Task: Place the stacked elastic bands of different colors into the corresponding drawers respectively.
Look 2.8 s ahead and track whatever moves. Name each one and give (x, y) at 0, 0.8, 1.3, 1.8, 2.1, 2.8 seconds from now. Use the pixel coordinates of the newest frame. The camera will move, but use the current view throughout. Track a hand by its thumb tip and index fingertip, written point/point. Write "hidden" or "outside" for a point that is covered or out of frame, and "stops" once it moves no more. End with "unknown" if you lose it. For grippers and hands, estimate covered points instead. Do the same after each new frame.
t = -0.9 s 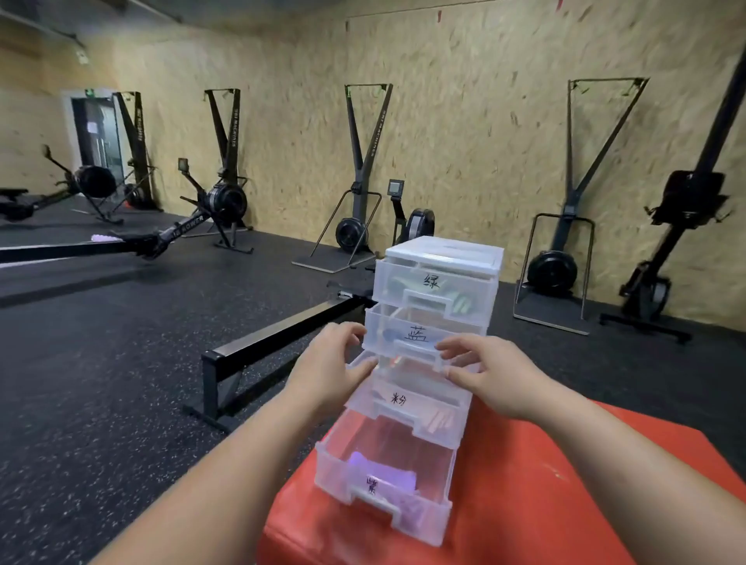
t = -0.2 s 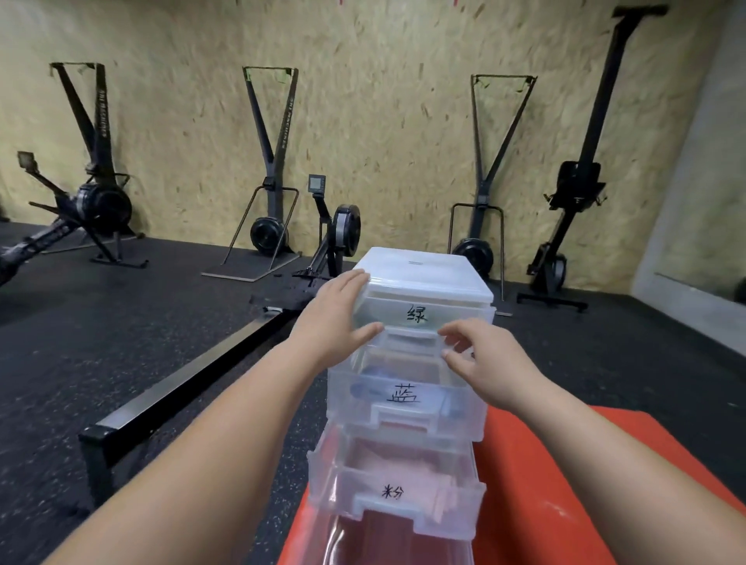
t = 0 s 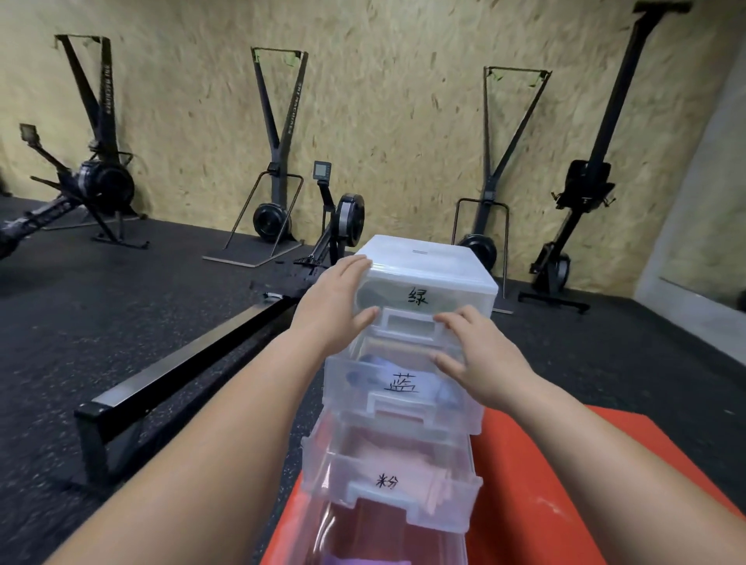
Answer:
clear plastic drawer labeled 蓝 (blue): (402, 387) (408, 367) stops
clear plastic drawer labeled 粉 (pink): (390, 472) (390, 472) (391, 471) (397, 436) (399, 409) (399, 416)
left hand: (377, 305)/(366, 256) (370, 315)/(365, 263) (370, 315)/(367, 264) (368, 315)/(363, 264) (369, 315)/(362, 264) (365, 325)/(363, 265)
right hand: (429, 353)/(436, 317) (433, 420)/(426, 378) (432, 485)/(417, 455) (430, 495)/(415, 456) (429, 473)/(417, 425) outside

